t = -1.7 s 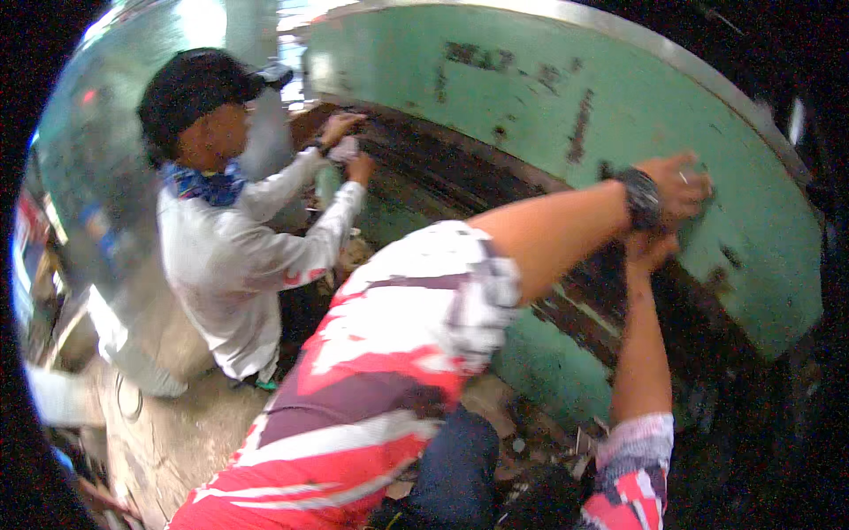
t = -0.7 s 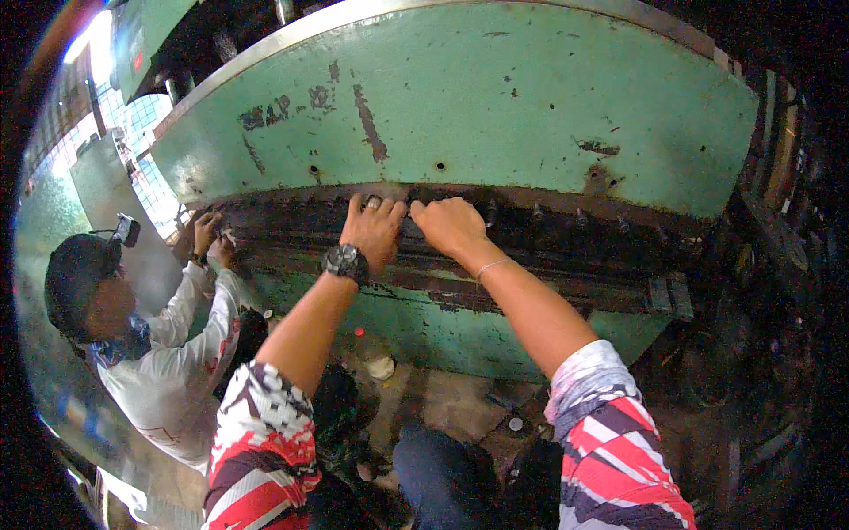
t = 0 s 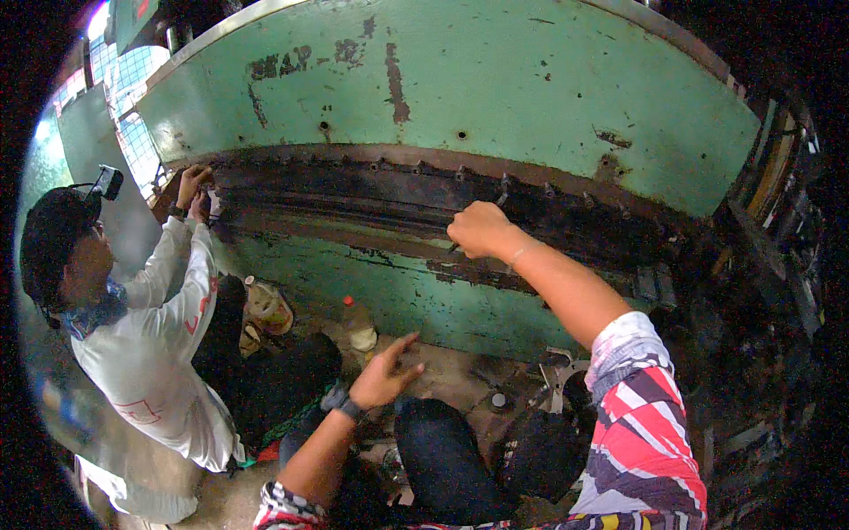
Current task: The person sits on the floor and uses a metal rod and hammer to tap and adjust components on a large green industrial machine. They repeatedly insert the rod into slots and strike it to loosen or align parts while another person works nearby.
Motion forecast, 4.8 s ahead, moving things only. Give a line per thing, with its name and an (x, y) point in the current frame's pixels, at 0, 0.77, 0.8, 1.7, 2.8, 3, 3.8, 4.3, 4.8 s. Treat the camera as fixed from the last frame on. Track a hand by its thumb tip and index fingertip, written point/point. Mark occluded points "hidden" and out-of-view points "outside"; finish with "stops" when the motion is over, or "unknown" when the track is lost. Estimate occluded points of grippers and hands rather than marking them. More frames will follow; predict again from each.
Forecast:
L-shaped metal rod (hex key): (478, 223) (496, 178) (498, 168) (509, 153) (499, 171) (489, 182) (458, 221) (459, 213) (451, 232)
left hand: (423, 364)/(418, 328) (423, 379)/(427, 359) (421, 379)/(425, 359) (407, 371)/(412, 353) (459, 180)/(462, 187) (437, 196)/(434, 194) (394, 318)/(392, 307) stops
right hand: (476, 247)/(473, 240) (474, 157)/(485, 172) (490, 139)/(495, 160) (541, 122)/(523, 138) (520, 114)/(503, 129) (389, 135)/(403, 135) (441, 247)/(442, 246) (435, 239)/(438, 240) (423, 253)/(439, 247)

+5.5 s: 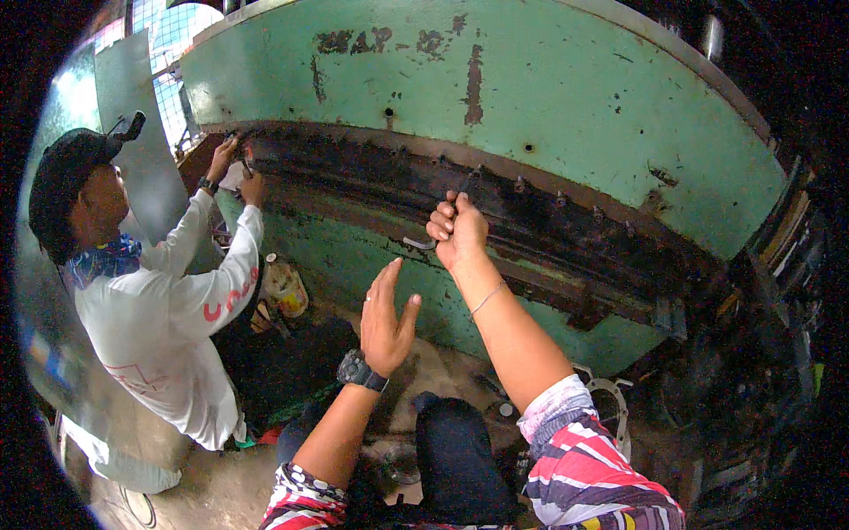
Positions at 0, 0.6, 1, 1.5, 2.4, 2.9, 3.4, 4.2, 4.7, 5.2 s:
L-shaped metal rod (hex key): (446, 220) (448, 219) (441, 222) (409, 204) (419, 214) (511, 236) (598, 254) (559, 249) (605, 250) (619, 223)
left hand: (415, 299)/(396, 261) (437, 248)/(430, 241) (426, 247)/(443, 260) (404, 229)/(392, 232) (409, 233)/(404, 226) (520, 295)/(518, 264) (610, 304)/(607, 286) (590, 267)/(570, 271) (573, 239)/(578, 252) (582, 217)/(587, 227)
right hand: (463, 194)/(450, 196) (461, 185)/(452, 189) (442, 201)/(431, 208) (423, 184)/(404, 186) (408, 186)/(414, 195) (522, 213)/(504, 219) (591, 237)/(575, 237) (569, 222)/(556, 231) (652, 227)/(631, 226) (661, 210)/(640, 212)

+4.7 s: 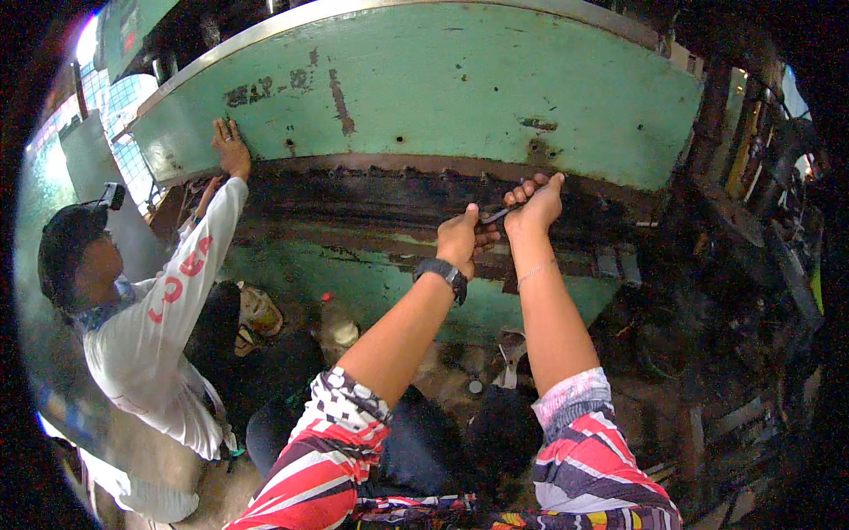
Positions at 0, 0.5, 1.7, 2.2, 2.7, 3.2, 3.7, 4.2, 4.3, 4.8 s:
L-shaped metal rod (hex key): (511, 208) (527, 180) (521, 162) (534, 151) (482, 169) (433, 189) (469, 216) (470, 217) (468, 213) (475, 208)
left hand: (473, 205)/(483, 217) (488, 184)/(497, 192) (505, 184)/(492, 184) (505, 183)/(497, 184) (512, 188)/(505, 191) (458, 207)/(473, 209) (477, 241)/(464, 235) (471, 246)/(460, 237) (471, 245)/(461, 236) (475, 232)/(466, 231)
right hand: (557, 174)/(535, 180) (569, 156)/(547, 164) (555, 130)/(541, 142) (599, 99)/(591, 94) (455, 80)/(461, 72) (427, 185)/(433, 172) (465, 200)/(457, 208) (471, 197)/(457, 202) (472, 194)/(457, 200) (482, 191)/(469, 199)

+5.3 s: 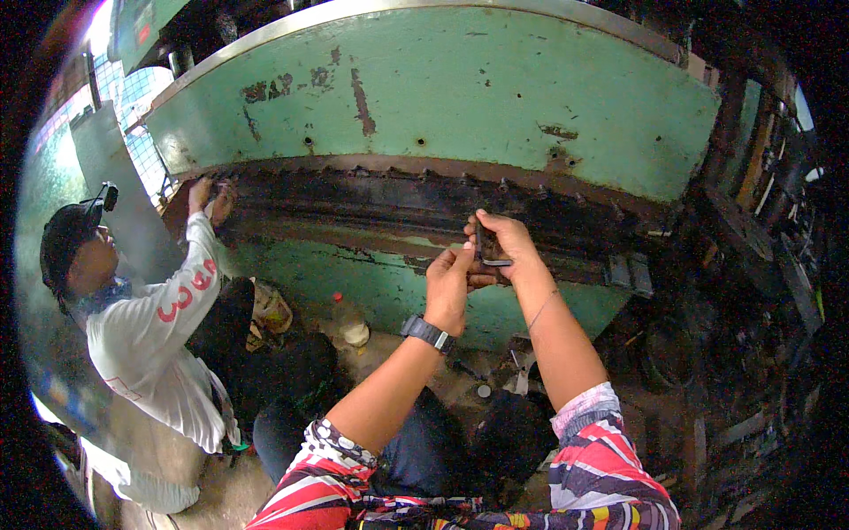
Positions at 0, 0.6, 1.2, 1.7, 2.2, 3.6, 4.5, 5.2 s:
L-shaped metal rod (hex key): (479, 238) (457, 214) (513, 234) (560, 216) (577, 194) hidden (456, 268) (579, 250)
left hand: (469, 245)/(476, 253) (461, 234)/(455, 227) (495, 253)/(493, 239) (530, 221)/(520, 207) (530, 198)/(532, 204) (568, 167)/(587, 160) (370, 395)/(388, 365) (362, 393)/(365, 377)
right hand: (478, 211)/(472, 222) (452, 194)/(448, 202) (509, 208)/(498, 211) (569, 200)/(563, 206) (597, 182)/(580, 189) (532, 160)/(552, 152) (467, 275)/(475, 265) (583, 226)/(569, 228)

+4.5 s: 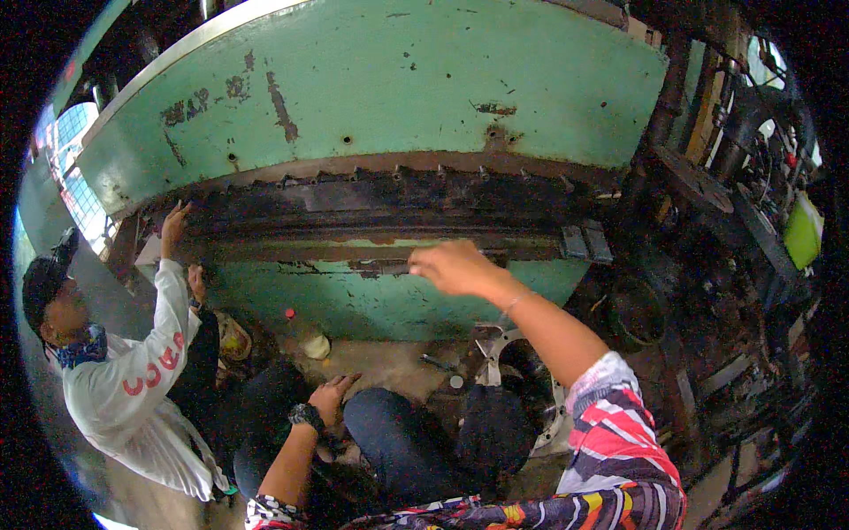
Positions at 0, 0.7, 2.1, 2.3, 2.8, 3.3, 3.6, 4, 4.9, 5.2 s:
L-shaped metal rod (hex key): (409, 266) (537, 229) (578, 228) (582, 212) (601, 198) (607, 175) (609, 172) (578, 148) hidden hidden
left hand: (343, 410)/(355, 377) (335, 410)/(335, 392) (324, 418)/(322, 407) (325, 417)/(323, 404) (321, 422)/(323, 402) (314, 427)/(317, 410) (318, 424)/(321, 409) (330, 414)/(334, 400) (581, 136)/(577, 129) (559, 138)/(558, 131)
right hand: (421, 272)/(428, 260) (538, 203)/(524, 207) (574, 208)/(565, 214) (570, 207)/(572, 215) (629, 176)/(609, 180) (637, 162)/(614, 168) (632, 159)/(609, 168) (566, 134)/(564, 145) (550, 155)/(560, 143) (539, 159)/(543, 147)

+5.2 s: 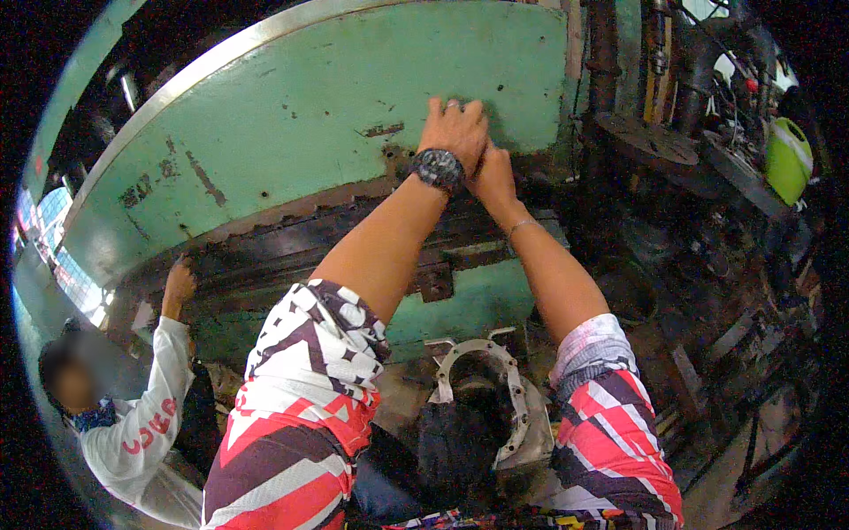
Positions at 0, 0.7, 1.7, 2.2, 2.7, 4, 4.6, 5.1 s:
L-shaped metal rod (hex key): hidden (476, 228) (577, 163) (567, 138) hidden hidden (275, 391) (310, 404)
left hand: (475, 135)/(474, 127) (365, 364)/(365, 333) (312, 441)/(310, 424) (316, 445)/(317, 428) (328, 457)/(324, 439) (313, 406)/(296, 370) (289, 405)/(283, 401) (310, 421)/(303, 421)
right hand: (465, 159)/(468, 146) (465, 253)/(475, 244) (601, 129)/(581, 150) (559, 109)/(559, 137) (576, 80)/(577, 104) (373, 262)/(402, 277) (582, 162)/(592, 174) (553, 230)/(553, 238)

